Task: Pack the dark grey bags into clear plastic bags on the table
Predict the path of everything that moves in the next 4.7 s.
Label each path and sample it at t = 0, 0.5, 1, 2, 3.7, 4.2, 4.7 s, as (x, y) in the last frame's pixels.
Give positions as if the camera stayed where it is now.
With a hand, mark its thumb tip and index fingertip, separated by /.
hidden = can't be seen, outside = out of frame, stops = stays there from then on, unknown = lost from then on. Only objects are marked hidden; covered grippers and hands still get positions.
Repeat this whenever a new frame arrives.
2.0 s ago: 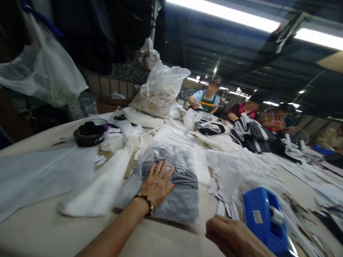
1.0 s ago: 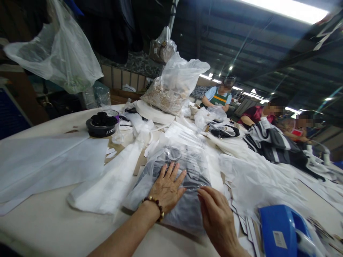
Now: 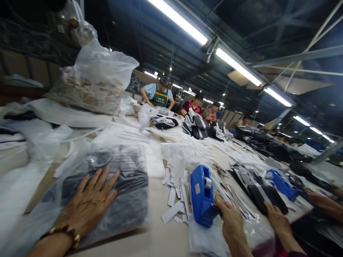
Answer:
left hand: (119, 198)/(120, 178) (117, 196)/(119, 178) (118, 191)/(119, 174) (117, 191)/(118, 173) unknown
right hand: (218, 198)/(213, 203) (217, 223)/(216, 228) unknown

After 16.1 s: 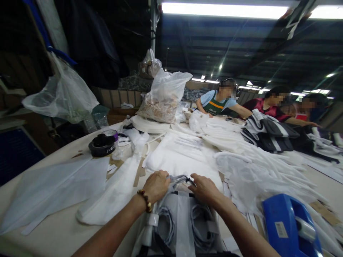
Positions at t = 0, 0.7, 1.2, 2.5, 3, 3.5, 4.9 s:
dark grey bag with wrapped straps and tag: (183, 236) (183, 206) (185, 203) (188, 207) (184, 246) outside (191, 255)
left hand: (168, 178)/(170, 183) (186, 187)/(187, 196) (183, 198)/(189, 196) (190, 195)/(191, 203) (171, 179)/(172, 180) outside/(143, 231) (163, 216)/(168, 228)
right hand: (192, 184)/(191, 181) (197, 187)/(195, 190) (200, 185)/(197, 188) (205, 182)/(205, 182) (213, 194)/(215, 195) outside (232, 247)/(226, 253)

